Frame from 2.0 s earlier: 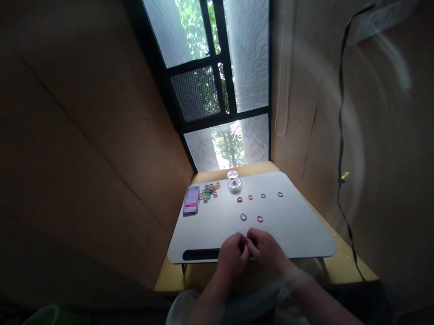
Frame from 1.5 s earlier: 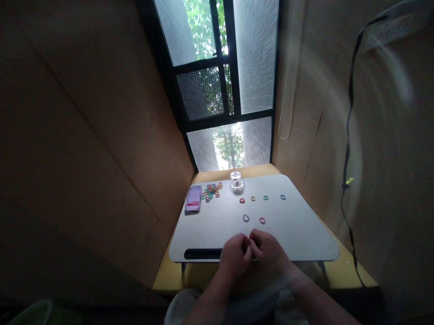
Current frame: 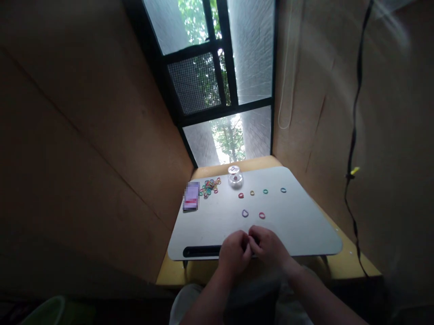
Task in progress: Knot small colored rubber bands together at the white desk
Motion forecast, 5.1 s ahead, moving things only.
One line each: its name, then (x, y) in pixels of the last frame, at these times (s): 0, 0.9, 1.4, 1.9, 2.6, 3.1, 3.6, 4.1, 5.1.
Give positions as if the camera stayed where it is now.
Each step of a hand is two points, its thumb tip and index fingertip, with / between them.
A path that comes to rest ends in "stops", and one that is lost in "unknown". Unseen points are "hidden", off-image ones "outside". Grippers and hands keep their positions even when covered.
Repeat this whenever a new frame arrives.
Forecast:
left hand: (248, 242)/(248, 245) (245, 239)/(246, 240) (245, 236)/(247, 237) (244, 234)/(246, 237) (246, 238)/(246, 240) (245, 237)/(246, 239) (246, 237)/(246, 240) (247, 238)/(247, 241) (248, 242)/(248, 244)

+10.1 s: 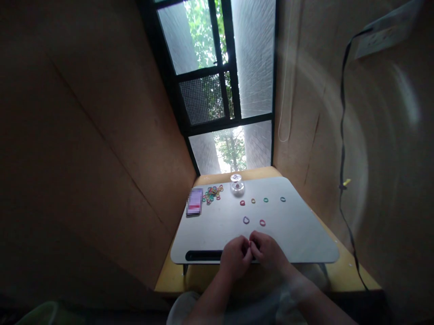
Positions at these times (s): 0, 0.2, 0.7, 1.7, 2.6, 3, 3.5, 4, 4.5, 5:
left hand: (249, 247)/(248, 251) (249, 248)/(248, 251) (250, 246)/(248, 251) (247, 240)/(250, 244) (245, 240)/(250, 242) unknown

